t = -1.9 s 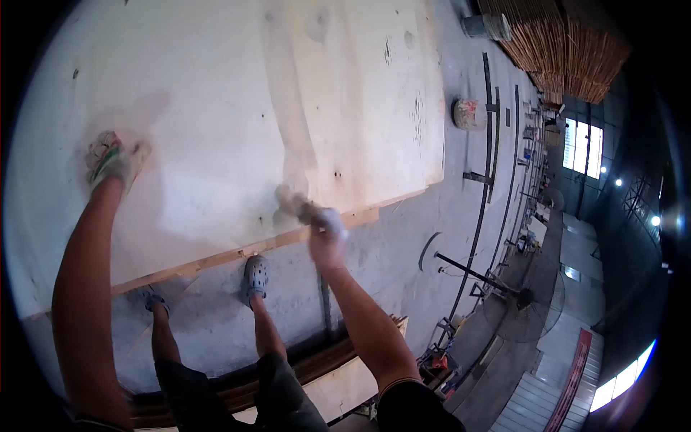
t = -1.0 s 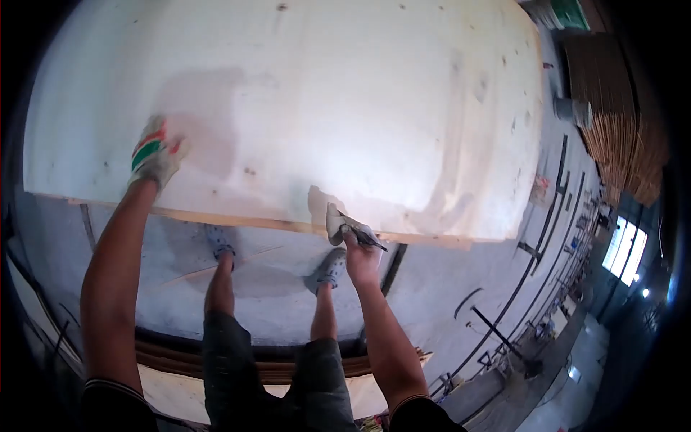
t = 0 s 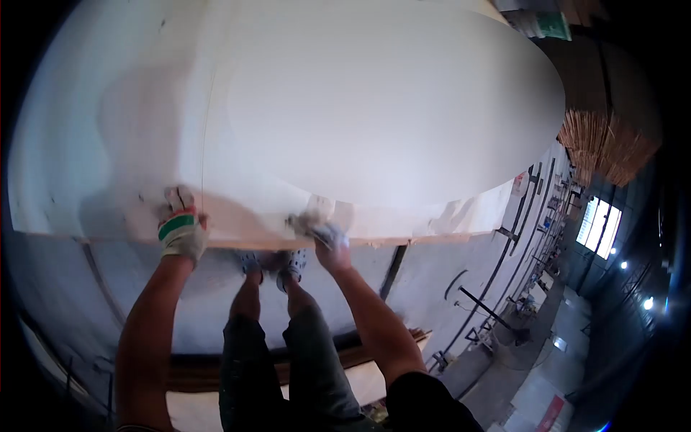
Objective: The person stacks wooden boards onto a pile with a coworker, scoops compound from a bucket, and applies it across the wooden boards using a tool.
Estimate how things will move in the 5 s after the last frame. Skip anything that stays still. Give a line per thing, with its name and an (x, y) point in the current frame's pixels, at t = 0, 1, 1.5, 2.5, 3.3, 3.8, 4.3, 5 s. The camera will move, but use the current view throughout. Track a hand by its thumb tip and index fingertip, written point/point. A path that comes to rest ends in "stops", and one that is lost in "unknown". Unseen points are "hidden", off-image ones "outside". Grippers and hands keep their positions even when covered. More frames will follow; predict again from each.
putty scraper: (310, 227) (296, 47) (210, 53) (211, 174) (128, 218) (83, 172) (49, 223) hidden
left hand: (196, 213)/(182, 188) (130, 93)/(102, 82) (126, 84)/(99, 79) (77, 172)/(63, 149) (74, 172)/(61, 148) (33, 195)/(25, 173) (21, 186)/(22, 167) unknown
right hand: (317, 238)/(312, 228) (299, 48)/(298, 44) (218, 60)/(212, 50) (211, 184)/(215, 175) (131, 225)/(132, 217) (82, 180)/(85, 173) (48, 225)/(52, 220) unknown

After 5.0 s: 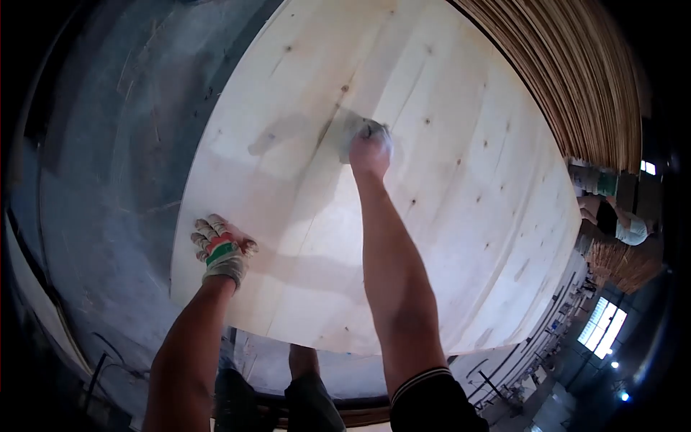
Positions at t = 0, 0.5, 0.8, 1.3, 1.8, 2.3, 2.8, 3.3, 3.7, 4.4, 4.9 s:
putty scraper: (365, 132) (280, 305) (296, 310) (254, 344) (370, 179) (282, 212) (235, 274) (217, 279) (223, 301) (212, 312) (197, 279)
plywood sheet with scattered knots: (459, 189) (459, 189) (459, 189) (459, 189) (459, 189) (459, 189) (459, 189) (393, 151) (369, 195) (369, 195) (405, 168)
left hand: (246, 242)/(209, 216) (235, 250)/(209, 222) (173, 266)/(169, 256) (175, 260)/(179, 263) (175, 277)/(178, 275) (176, 275)/(178, 272) (185, 268)/(190, 268) (195, 281)/(197, 275) (177, 289)/(179, 280) (187, 279)/(196, 276) (203, 293)/(208, 287)
right hand: (362, 138)/(363, 134) (284, 310)/(283, 299) (293, 314)/(292, 307) (251, 347)/(251, 339) (372, 187)/(375, 176) (274, 219)/(276, 210) (234, 281)/(234, 263) (217, 288)/(219, 268) (221, 310)/(225, 287) (211, 320)/(217, 296) (194, 285)/(200, 270)

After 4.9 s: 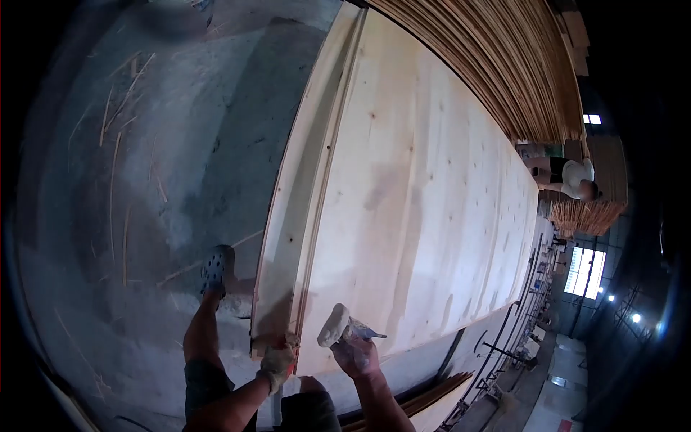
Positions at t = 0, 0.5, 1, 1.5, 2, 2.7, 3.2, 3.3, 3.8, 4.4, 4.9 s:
putty scraper: (344, 327) (324, 325) (326, 303) (324, 322) (325, 319) (335, 347) (360, 397) (366, 409) (376, 422) (383, 431) (380, 428)
plywood sheet with scattered knots: (453, 200) (445, 200) (446, 188) (441, 191) (442, 193) (450, 197) (440, 220) stops
left hand: (290, 346)/(291, 339) (291, 346)/(292, 342) (280, 359)/(285, 359) (275, 341)/(274, 334) (269, 349)/(272, 345) (264, 337)/(269, 338) (296, 367)/(278, 350) (307, 356)/(282, 341) (296, 334)/(284, 326) (276, 377)/(276, 377) (291, 356)/(281, 349)
right hand: (349, 332)/(338, 319) (328, 329)/(319, 316) (330, 307)/(320, 295) (332, 325)/(322, 311) (334, 323)/(320, 307) (340, 348)/(327, 334) (371, 404)/(361, 380) (376, 415)/(368, 390) (384, 429)/(384, 405) outside/(393, 415) outside/(382, 414)

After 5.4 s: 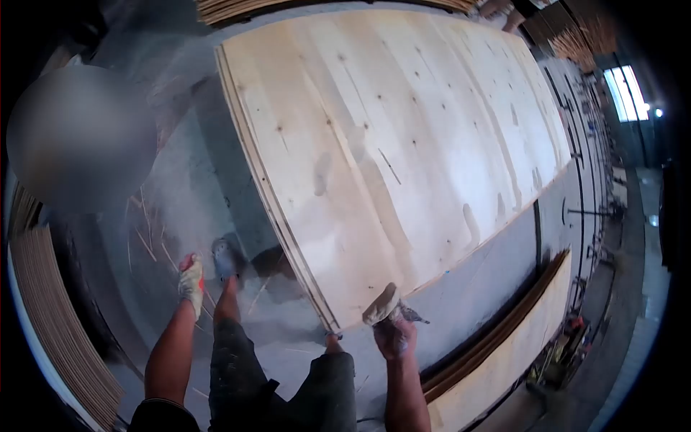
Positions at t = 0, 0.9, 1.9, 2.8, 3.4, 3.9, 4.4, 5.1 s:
putty scraper: (389, 308) (229, 180) (108, 73) (108, 49) (77, 60) (77, 52) (35, 111) hidden
plywood sheet with scattered knots: (432, 130) (432, 130) (428, 114) (435, 109) (457, 96) stops
left hand: (196, 256)/(200, 259) (387, 169)/(406, 166) (241, 23)/(235, 34) (230, 18)/(228, 31) (230, 26)/(229, 31) (230, 19)/(229, 25) outside unknown
right hand: (397, 315)/(385, 293) (229, 172)/(232, 172) (102, 72)/(111, 75) (103, 50)/(111, 54) (65, 66)/(80, 61) (71, 53)/(75, 63) (39, 99)/(41, 108) unknown

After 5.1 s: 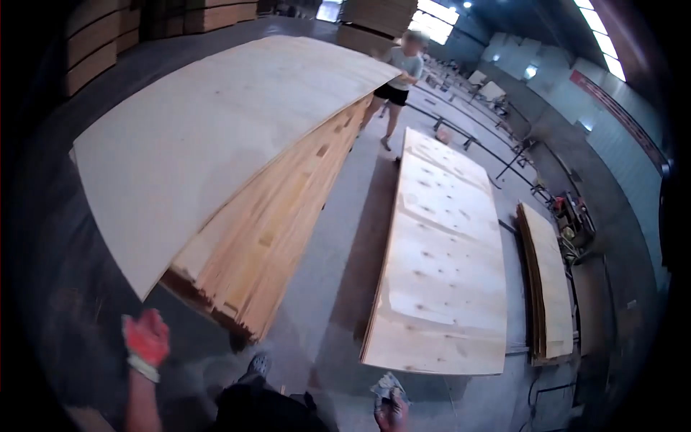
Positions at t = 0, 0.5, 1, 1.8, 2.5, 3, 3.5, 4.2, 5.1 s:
putty scraper: (389, 389) (343, 319) (418, 338) (355, 329) (324, 357) outside outside (214, 369) (89, 112)
plywood sheet with a row of knots: (238, 113) (292, 108) (358, 144) (427, 195) (454, 270) (454, 270) (454, 270) (454, 270) hidden
left hand: (135, 309)/(153, 307) (259, 328)/(272, 330) (181, 171)/(179, 160) (485, 284)/(488, 271) (506, 284)/(508, 273) (399, 425)/(399, 426) outside (131, 325)/(137, 318) (41, 240)/(44, 241)
right hand: (399, 391)/(392, 379) (360, 328)/(344, 337) (410, 336)/(405, 340) (361, 324)/(351, 325) (324, 348)/(322, 348) outside outside (215, 387)/(229, 366) (88, 110)/(90, 109)

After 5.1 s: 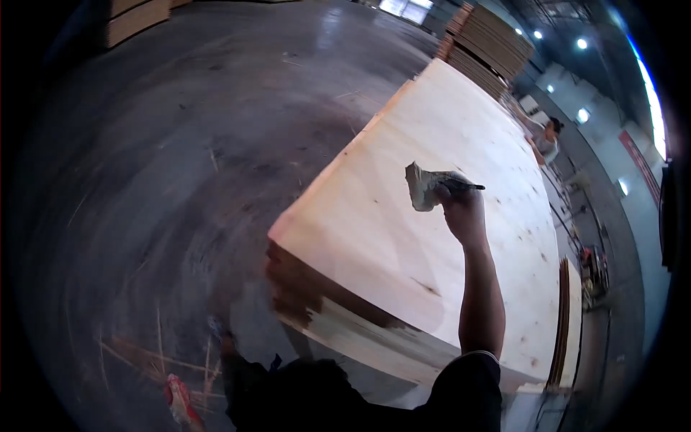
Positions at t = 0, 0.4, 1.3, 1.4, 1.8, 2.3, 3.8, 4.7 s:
putty scraper: (432, 187) (397, 161) (369, 126) (408, 115) (515, 199) (461, 174) (411, 96) (440, 75)
left hand: (175, 382)/(175, 375) (177, 188)/(183, 185) (394, 85)/(402, 87) (417, 98)/(425, 98) (434, 105)/(441, 102) (433, 102)/(439, 99) (445, 80)/(448, 79) (451, 85)/(457, 85)
right hand: (446, 190)/(441, 184) (402, 157)/(402, 158) (367, 128)/(376, 127) (408, 115)/(415, 116) (516, 196)/(513, 203) (460, 176)/(465, 174) (413, 95)/(415, 98) (440, 74)/(441, 77)

